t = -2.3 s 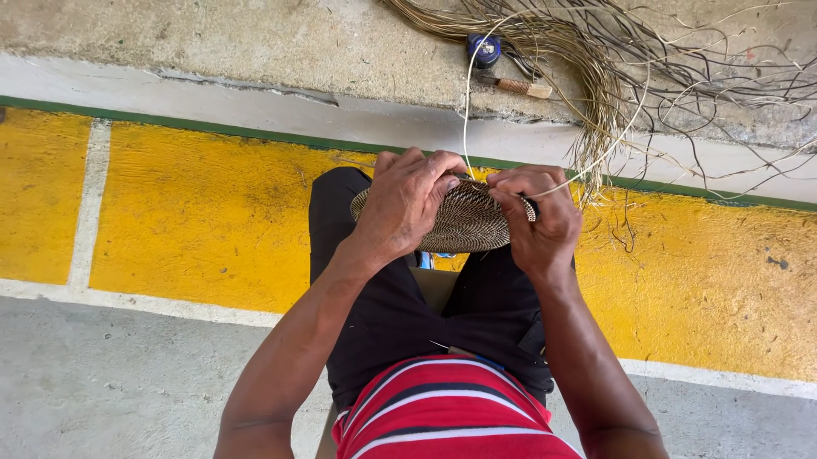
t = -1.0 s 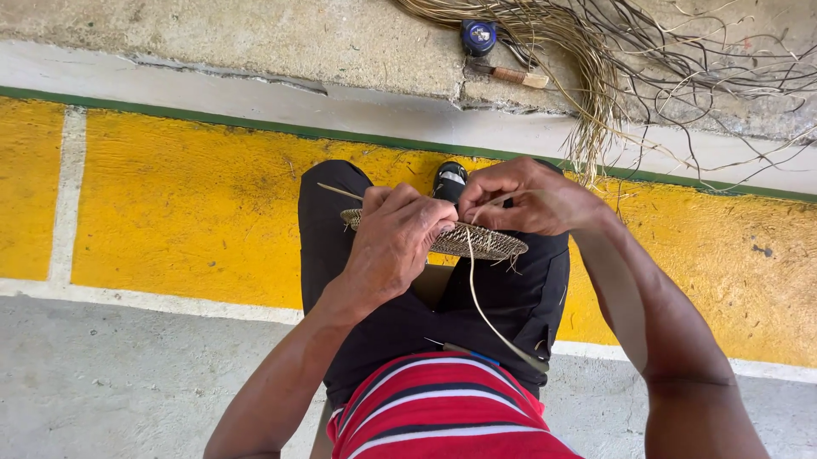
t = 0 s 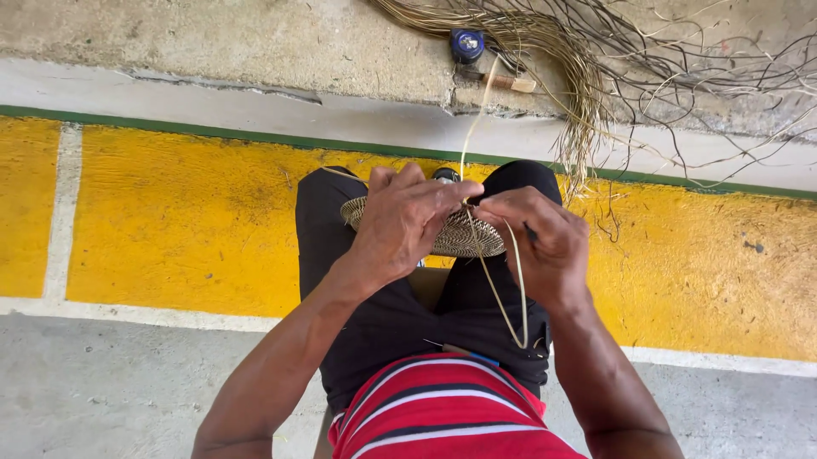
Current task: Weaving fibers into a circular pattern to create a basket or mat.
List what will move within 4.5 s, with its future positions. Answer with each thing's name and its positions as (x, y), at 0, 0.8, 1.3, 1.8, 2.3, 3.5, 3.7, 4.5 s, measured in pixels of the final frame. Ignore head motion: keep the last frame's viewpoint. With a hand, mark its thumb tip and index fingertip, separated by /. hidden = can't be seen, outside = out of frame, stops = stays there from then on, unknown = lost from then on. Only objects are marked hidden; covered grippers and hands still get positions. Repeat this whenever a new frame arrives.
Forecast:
round woven mat: (428, 227) (430, 221) (439, 208) (437, 209) (428, 220) (425, 213) (424, 214) (426, 225)
pale weaving fiber strand: (521, 338) (504, 274) (455, 99) (477, 157) (511, 247) (492, 11) (493, 84) (530, 330)
left hand: (454, 212)/(469, 194) (453, 207)/(474, 190) (455, 203)/(477, 190) (454, 182)/(465, 169) (462, 181)/(466, 166) (446, 178)/(452, 162) (443, 180)/(456, 155) (437, 225)/(469, 198)
right hand: (486, 206)/(488, 198) (473, 160)/(462, 149) outside unknown

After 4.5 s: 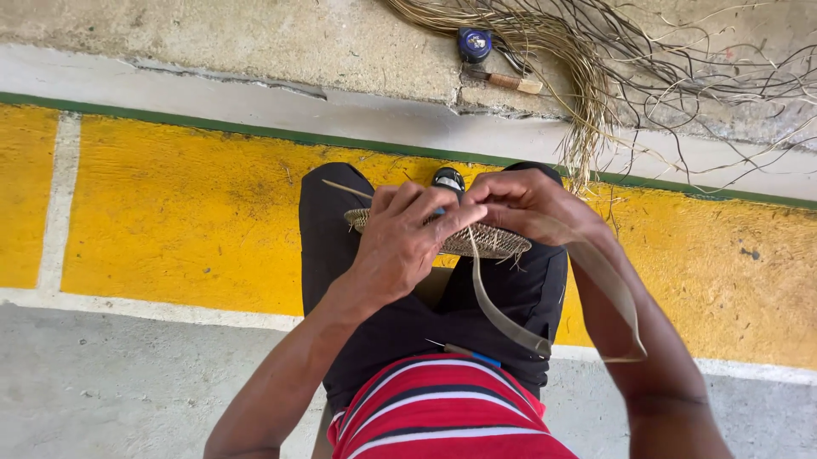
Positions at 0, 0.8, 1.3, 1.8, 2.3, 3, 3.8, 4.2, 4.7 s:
round woven mat: (438, 233) (447, 234) (444, 231) (455, 228) (453, 222) (448, 221) (440, 220) stops
pale weaving fiber strand: (536, 342) (501, 317) (495, 277) (443, 101) (476, 121) (566, 175) (485, 32) (494, 50) (540, 44)
left hand: (449, 234)/(483, 208) (460, 227)/(480, 212) (458, 225)/(479, 211) (460, 216)/(481, 208) (465, 183)/(470, 172) (470, 179)/(471, 173) (455, 181)/(458, 171) (450, 189)/(453, 177) (453, 192)/(454, 179)
right hand: (484, 208)/(473, 202) (489, 113)/(478, 128) (495, 179)/(483, 177) outside unknown

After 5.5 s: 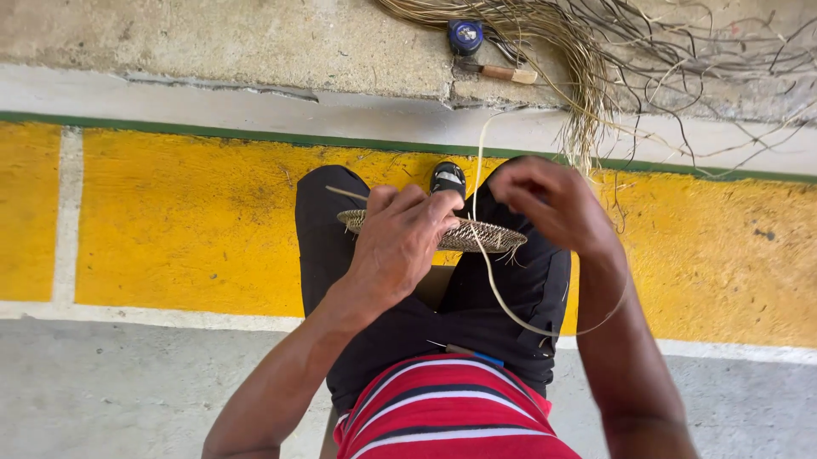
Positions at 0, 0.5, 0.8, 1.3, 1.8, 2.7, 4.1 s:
pale weaving fiber strand: (536, 329) (526, 343) (530, 264) (545, 355) (529, 329) (492, 288) hidden
left hand: (458, 224)/(460, 207) (450, 232)/(458, 220) (445, 223)/(459, 208) (449, 227)/(470, 203) (455, 234)/(481, 219) (460, 222)/(478, 205) (461, 190)/(462, 177)
right hand: (495, 201)/(489, 194) (472, 199)/(467, 193) (501, 155)/(491, 142) (489, 220)/(485, 210) (473, 88)/(484, 114) (469, 77)/(477, 102) unknown

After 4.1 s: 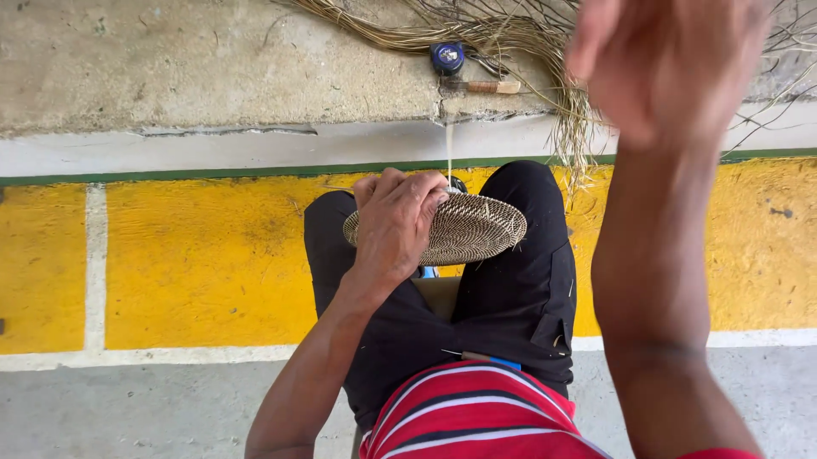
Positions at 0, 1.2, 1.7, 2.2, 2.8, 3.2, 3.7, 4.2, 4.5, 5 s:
round woven mat: (435, 228) (431, 227) (428, 227) (427, 229) (427, 247) (424, 246) (425, 244) (425, 241) (427, 237) (430, 233)
pale weaving fiber strand: hidden (468, 48) (503, 40) (540, 57) (546, 324) (523, 352) (549, 269) (590, 279) (604, 276) (571, 315)
left hand: (446, 195)/(445, 182) (435, 198)/(436, 186) (438, 198)/(437, 186) (446, 198)/(448, 191) (451, 247)/(446, 236) (451, 249)/(446, 236) (455, 233)/(453, 220) (458, 227)/(454, 215) (452, 228)/(471, 204) (453, 229)/(475, 212)

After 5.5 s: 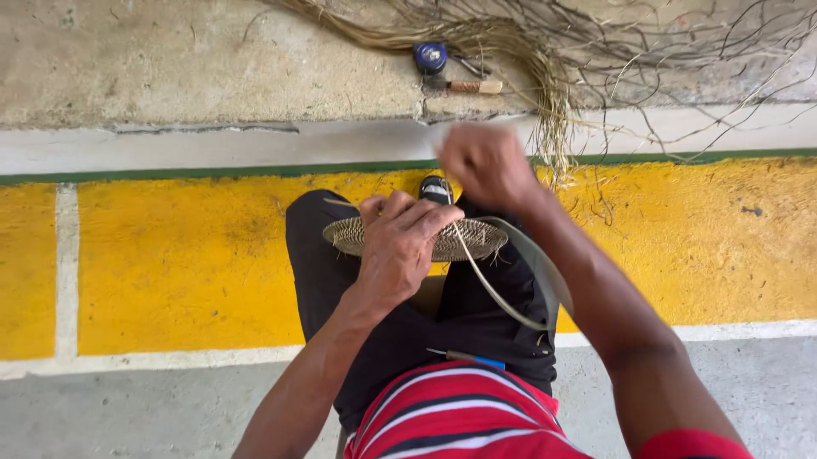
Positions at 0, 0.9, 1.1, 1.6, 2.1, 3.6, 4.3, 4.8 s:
round woven mat: (416, 238) (427, 241) (419, 240) (415, 240) (413, 241) (412, 266) (412, 254) (415, 248)
pale weaving fiber strand: (536, 325) (456, 129) (450, 126) (428, 113) (524, 228) (561, 322) (537, 279) (512, 272)
left hand: (440, 229)/(462, 211) (455, 220)/(470, 209) (442, 212)/(459, 203) (446, 198)/(445, 180) (445, 187)/(445, 187) (391, 282)/(379, 264) (414, 248)/(381, 240) (431, 235)/(424, 227)
right hand: (451, 138)/(472, 152) outside/(446, 19) unknown

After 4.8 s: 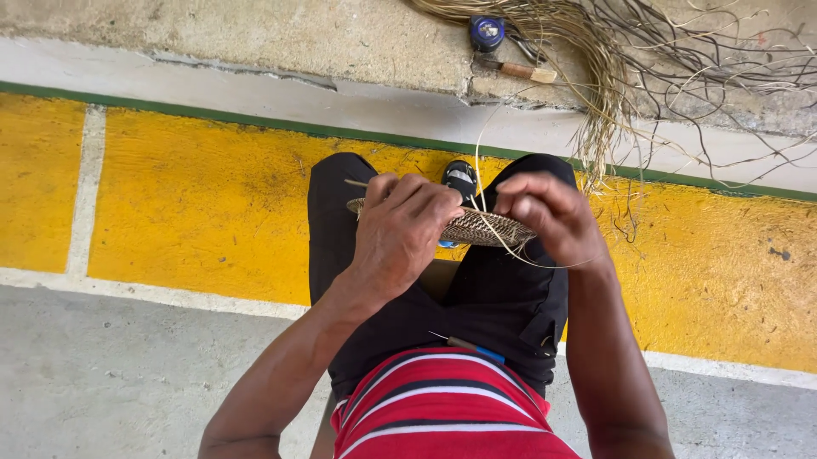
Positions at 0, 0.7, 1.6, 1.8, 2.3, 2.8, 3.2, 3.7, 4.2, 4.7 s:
pale weaving fiber strand: (536, 265) (500, 130) (519, 135) (504, 143) (504, 240) (481, 158) (488, 137) (473, 137) (530, 264) (570, 9)
left hand: (460, 212)/(455, 203) (462, 207)/(464, 194) (473, 178)/(475, 171) (478, 182)/(472, 177) (472, 195)/(498, 178) (469, 188)/(490, 178) (471, 191)/(491, 186) (475, 172)/(485, 164) (488, 174)/(480, 172) (485, 166)/(482, 166)
right hand: (516, 208)/(505, 194) outside/(547, 6) (509, 157)/(504, 144) (498, 149)/(500, 143) (497, 158)/(491, 151) (507, 128)/(492, 112) (488, 43)/(480, 54) (762, 202)/(709, 167) (484, 194)/(480, 195) (552, 214)/(552, 209)

